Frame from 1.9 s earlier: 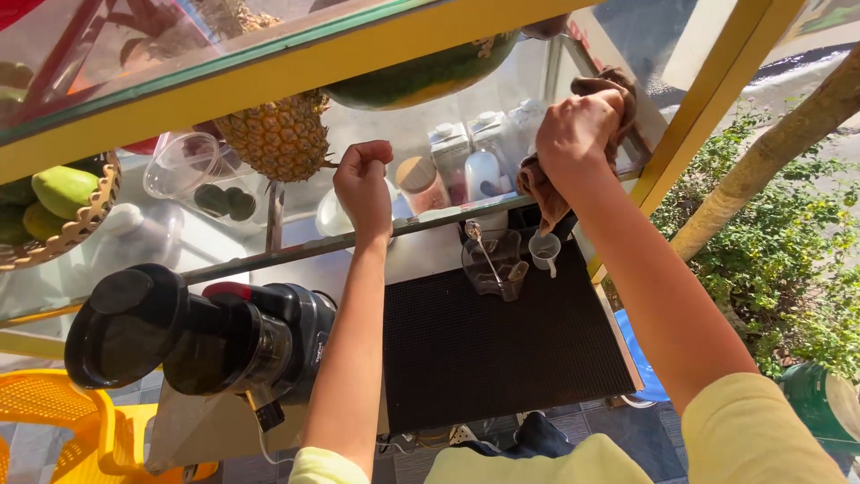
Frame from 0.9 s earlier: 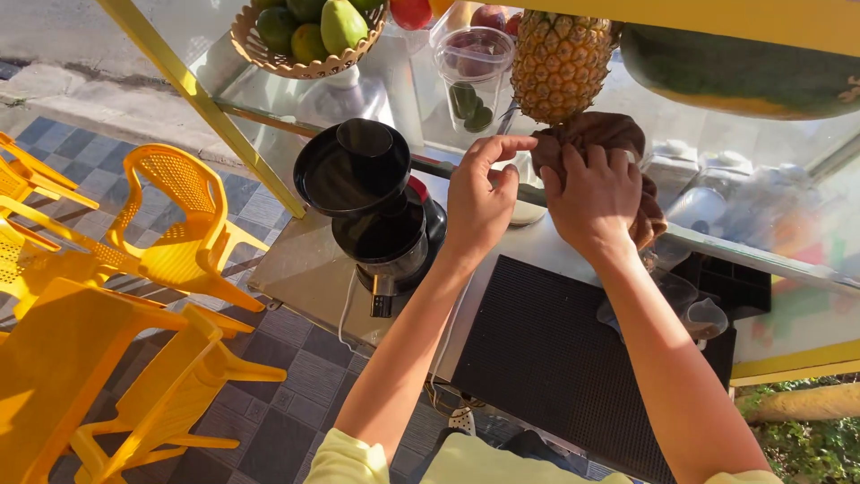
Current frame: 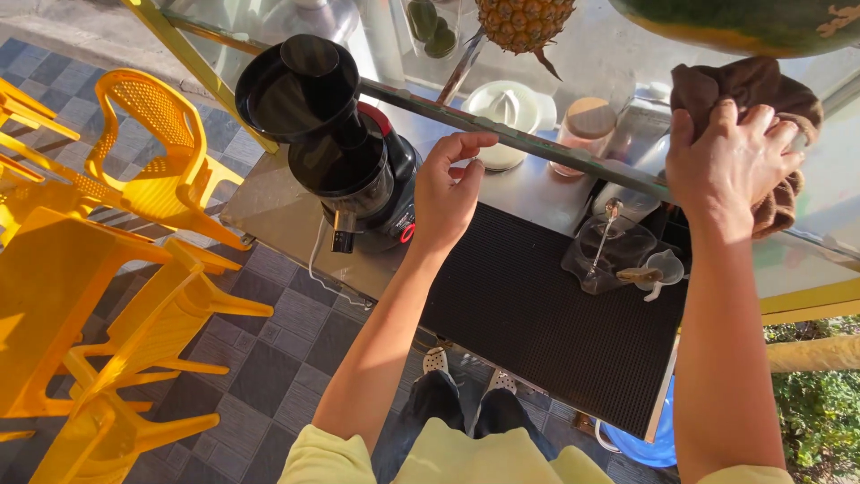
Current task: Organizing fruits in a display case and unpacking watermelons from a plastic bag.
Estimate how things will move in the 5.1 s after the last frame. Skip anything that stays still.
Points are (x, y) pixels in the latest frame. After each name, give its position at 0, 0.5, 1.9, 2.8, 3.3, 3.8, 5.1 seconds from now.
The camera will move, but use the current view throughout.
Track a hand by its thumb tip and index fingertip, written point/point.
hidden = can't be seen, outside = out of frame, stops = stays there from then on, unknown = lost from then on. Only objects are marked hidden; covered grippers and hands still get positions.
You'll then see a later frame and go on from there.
brown cloth: (746, 121) (304, 245) outside outside outside hidden hidden
left hand: (479, 162)/(492, 141) (243, 243)/(245, 216) outside outside outside unknown
right hand: (686, 129)/(722, 117) (301, 202)/(313, 213) outside outside outside unknown

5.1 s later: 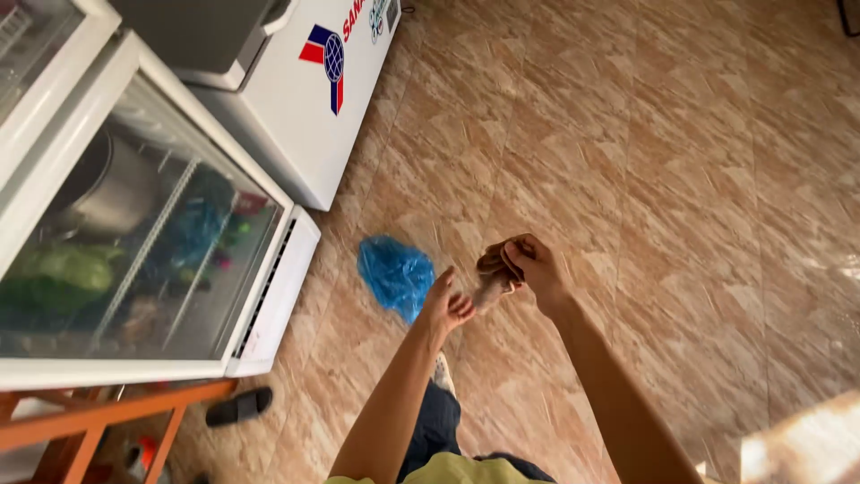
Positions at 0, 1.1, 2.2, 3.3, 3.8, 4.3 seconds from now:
brown cloth: (499, 266) outside outside outside outside outside
left hand: (450, 268)/(457, 287) outside outside outside outside outside
right hand: (510, 246)/(506, 248) outside outside outside outside outside

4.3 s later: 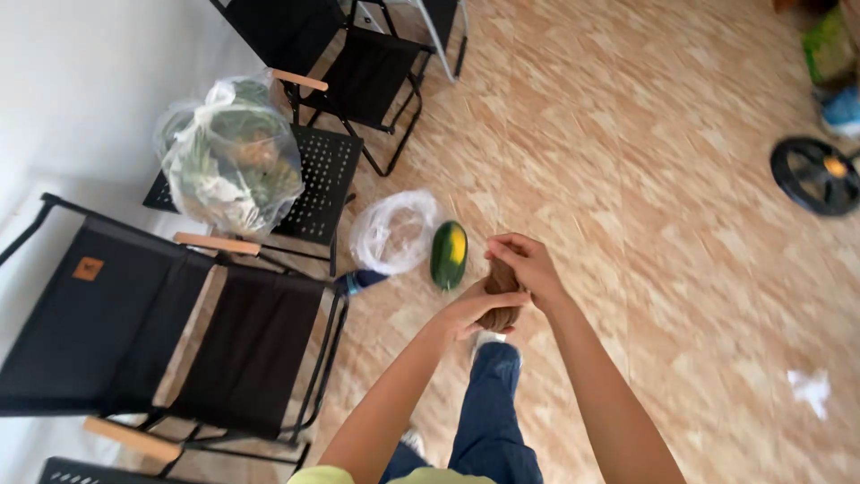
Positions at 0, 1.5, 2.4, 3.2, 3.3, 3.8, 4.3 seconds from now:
brown cloth: (501, 293) (413, 243) (426, 272) (389, 247) (383, 244) (379, 225) (385, 216)
green watermelon with yellow patch: (449, 254) (449, 254) (452, 248) (421, 226) (416, 226) (409, 214) (409, 214)
translucent white plastic bag: (396, 231) (396, 231) (396, 231) (396, 231) (396, 231) (427, 230) (422, 225)
left hand: (524, 301)/(519, 289) (410, 235)/(411, 238) (413, 266)/(423, 266) (379, 246)/(384, 240) (374, 243)/(378, 238) (379, 220)/(367, 230) (383, 209)/(376, 216)
right hand: (493, 243)/(488, 242) (427, 218)/(434, 214) (436, 224)/(441, 232) (415, 200)/(417, 199) (410, 202)/(412, 202) (415, 199)/(416, 196) (437, 209)/(437, 212)

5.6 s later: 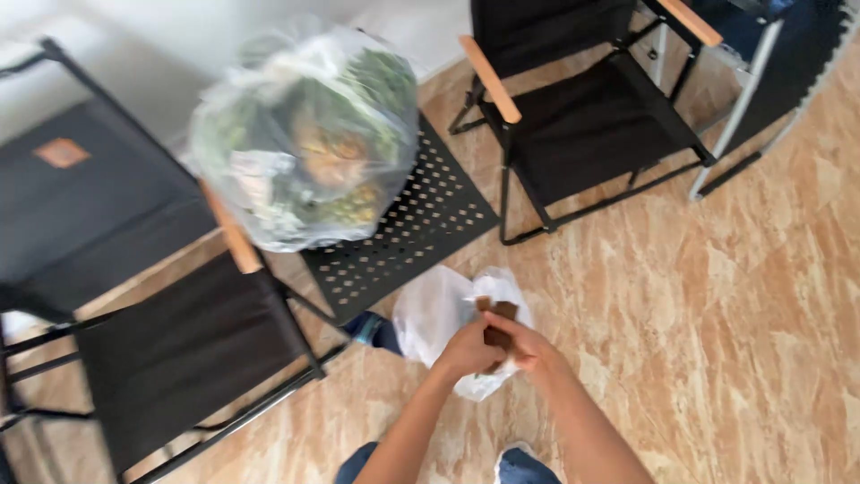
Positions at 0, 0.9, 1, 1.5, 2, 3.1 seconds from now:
brown cloth: (499, 331) (496, 307) (521, 294) outside outside outside
translucent white plastic bag: (443, 316) (460, 287) (470, 274) (672, 189) outside outside
left hand: (498, 347)/(487, 318) (486, 271)/(508, 290) (520, 246)/(540, 274) (805, 165)/(841, 184) outside outside
right hand: (494, 311)/(477, 315) (500, 283)/(488, 289) (526, 260)/(511, 267) outside outside outside

